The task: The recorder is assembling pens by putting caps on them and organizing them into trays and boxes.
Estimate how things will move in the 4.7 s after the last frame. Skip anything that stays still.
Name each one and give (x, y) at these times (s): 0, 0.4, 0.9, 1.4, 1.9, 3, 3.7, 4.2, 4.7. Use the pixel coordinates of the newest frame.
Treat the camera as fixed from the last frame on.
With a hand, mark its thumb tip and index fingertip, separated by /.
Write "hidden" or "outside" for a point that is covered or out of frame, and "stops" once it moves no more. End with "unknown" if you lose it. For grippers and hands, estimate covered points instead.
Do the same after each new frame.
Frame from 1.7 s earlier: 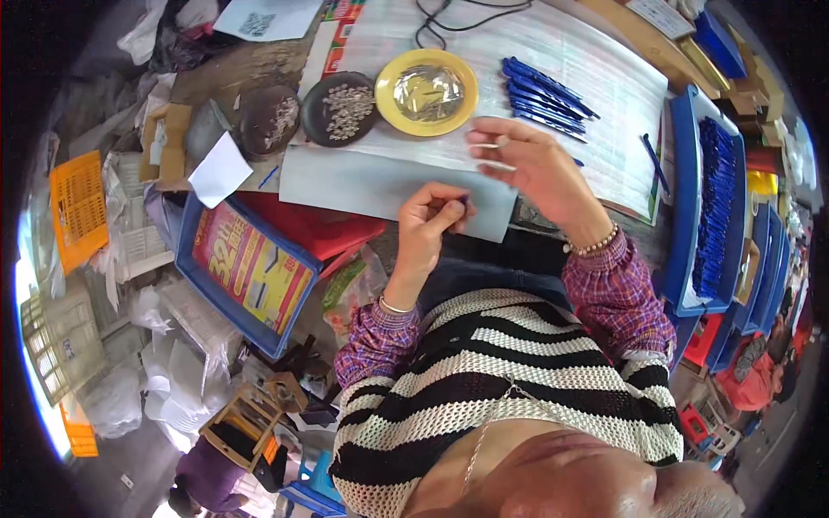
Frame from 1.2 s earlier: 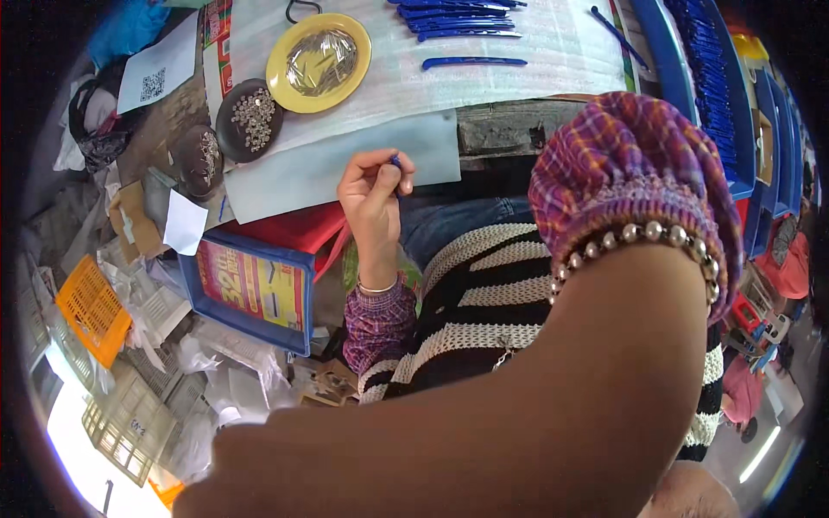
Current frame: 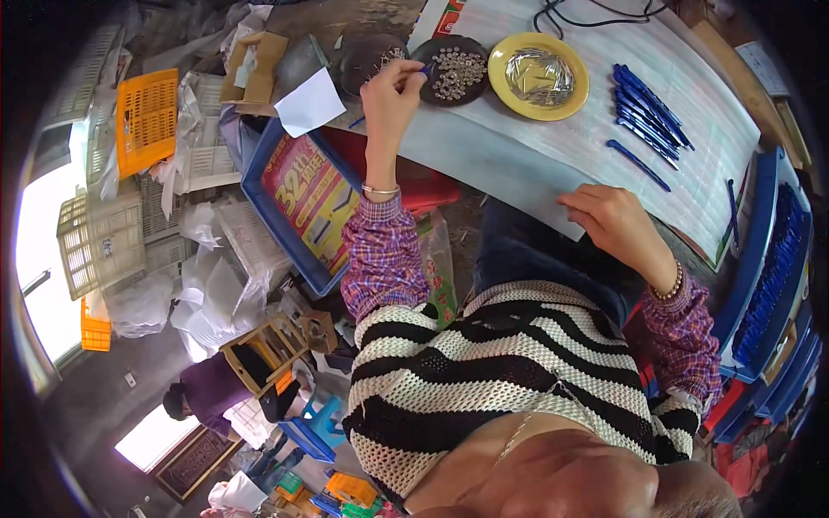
blue plastic pen: (422, 73) (436, 87) (432, 93) (529, 124) (605, 190) (616, 202) stops
left hand: (418, 75)/(419, 66) (433, 92)/(434, 84) (429, 100)/(429, 91) (524, 131)/(526, 117) (601, 195)/(602, 182) (607, 207)/(612, 199) (611, 202)/(614, 192) stops
right hand: (575, 217)/(566, 204) (526, 166)/(511, 152) (481, 108)/(471, 103) (564, 153)/(562, 144) (615, 206)/(616, 196) (624, 209)/(627, 202) (624, 204)/(616, 199) (632, 207)/(621, 205) (623, 209)/(618, 205)

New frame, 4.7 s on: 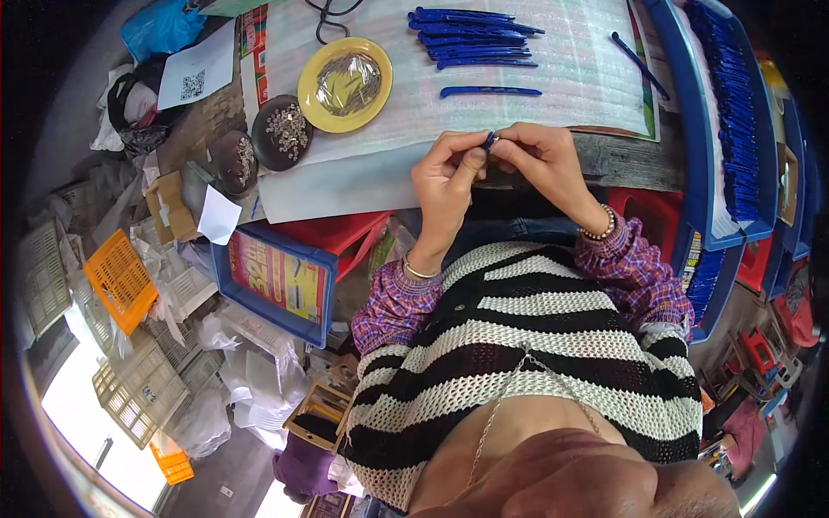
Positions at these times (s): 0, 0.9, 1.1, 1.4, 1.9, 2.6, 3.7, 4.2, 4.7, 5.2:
blue plastic pen: (488, 141) (495, 137) (486, 147) (332, 202) (365, 183) (494, 159) (570, 177) (700, 283) (708, 245) hidden
left hand: (483, 150)/(485, 137) (487, 148)/(490, 137) (473, 155)/(478, 144) (343, 188)/(344, 184) (429, 159)/(440, 153) (487, 163)/(488, 154) (550, 184)/(549, 155) (558, 182)/(564, 170) (553, 187)/(561, 175) (550, 185)/(560, 173)
right hand: (497, 146)/(492, 144) (504, 137)/(501, 127) (528, 116)/(519, 109) (527, 134)/(516, 131) (512, 144)/(500, 135) (507, 165)/(504, 156) (591, 199)/(583, 183) (713, 266)/(707, 256) (711, 239)/(710, 240) (721, 244)/(722, 241)

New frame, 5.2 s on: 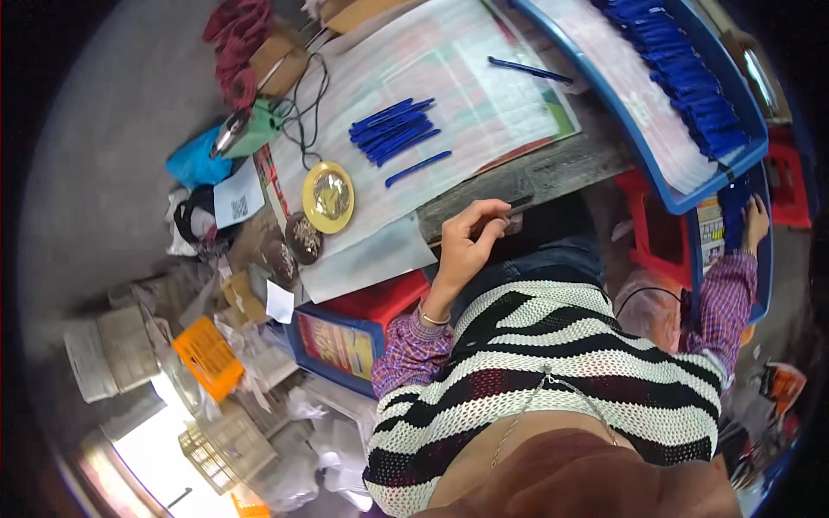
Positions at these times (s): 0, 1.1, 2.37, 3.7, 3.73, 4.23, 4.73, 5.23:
blue plastic pen: hidden hidden (476, 141) (447, 205) stops
left hand: (498, 221)/(503, 207) (351, 192)/(346, 186) (379, 195)/(377, 188) (424, 210)/(427, 202) (424, 211)/(426, 202) (422, 211)/(423, 201) (405, 215)/(404, 210) (399, 219)/(397, 215)
right hand: (754, 198)/(755, 194) (437, 158)/(416, 136) (477, 145)/(470, 137) (465, 206)/(448, 193) (465, 207)/(448, 194) (455, 209)/(441, 198) (451, 207)/(439, 197) (447, 210)/(436, 200)

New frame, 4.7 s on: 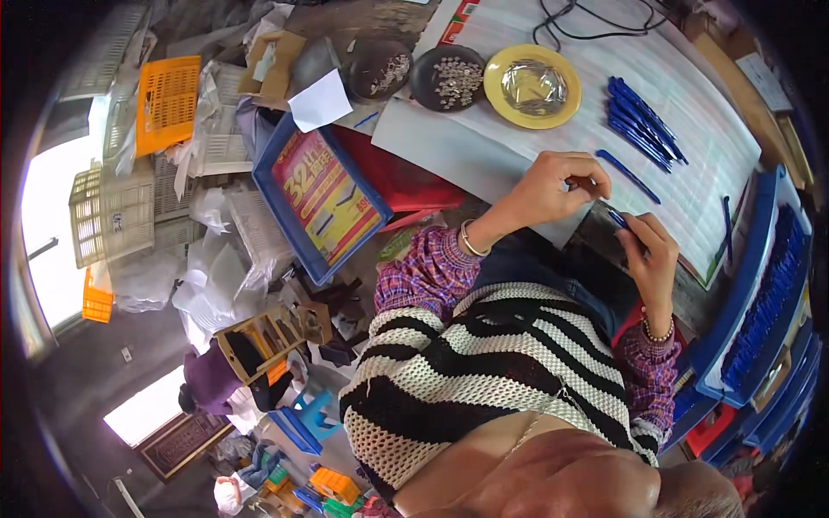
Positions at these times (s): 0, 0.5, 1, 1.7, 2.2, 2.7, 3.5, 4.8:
blue plastic pen: (624, 225) (619, 222) (616, 224) (603, 225) (606, 222) (605, 220) (596, 228) (584, 214)
left hand: (595, 194)/(603, 193) (582, 188)/(592, 188) (463, 97)/(469, 87) (395, 71)/(389, 63) (393, 71)/(389, 66) (382, 76)/(382, 72) (378, 80)/(376, 74) (388, 73)/(386, 64)
right hand: (623, 232)/(626, 217) (618, 230)/(620, 214) (616, 233)/(618, 216) (604, 234)/(605, 217) (606, 230)/(606, 212) (603, 225)/(606, 211) (599, 237)/(600, 221) (586, 231)/(588, 222)

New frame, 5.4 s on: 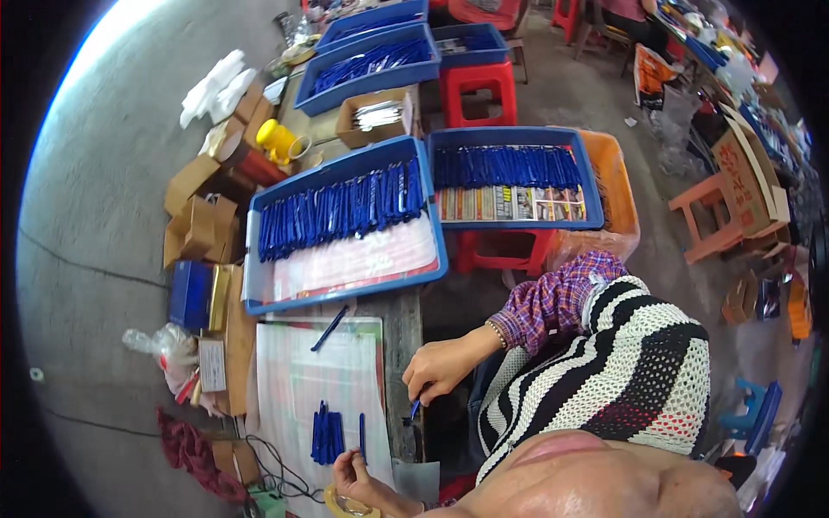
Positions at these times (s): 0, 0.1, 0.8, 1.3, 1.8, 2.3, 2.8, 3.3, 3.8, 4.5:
blue plastic pen: (416, 407) (420, 396) (441, 379) (450, 385) (452, 386) (452, 391) (448, 392) (440, 409) (439, 423) (445, 425)
left hand: (352, 455)/(343, 451) (352, 446)/(343, 442) (383, 423)/(379, 416) (401, 426)/(397, 420) (404, 425)/(401, 419) (403, 426)/(400, 420) (404, 427)/(391, 422) (424, 436)/(419, 433) (440, 436)/(431, 433) (448, 435)/(441, 430)
right hand: (429, 406)/(419, 399) (432, 400)/(422, 394) (453, 385)/(441, 378) (464, 389)/(454, 382) (465, 391)/(454, 384) (464, 395)/(453, 388) (460, 397)/(449, 390) (450, 401)/(435, 402) (444, 411)/(432, 415) (449, 411)/(439, 418)

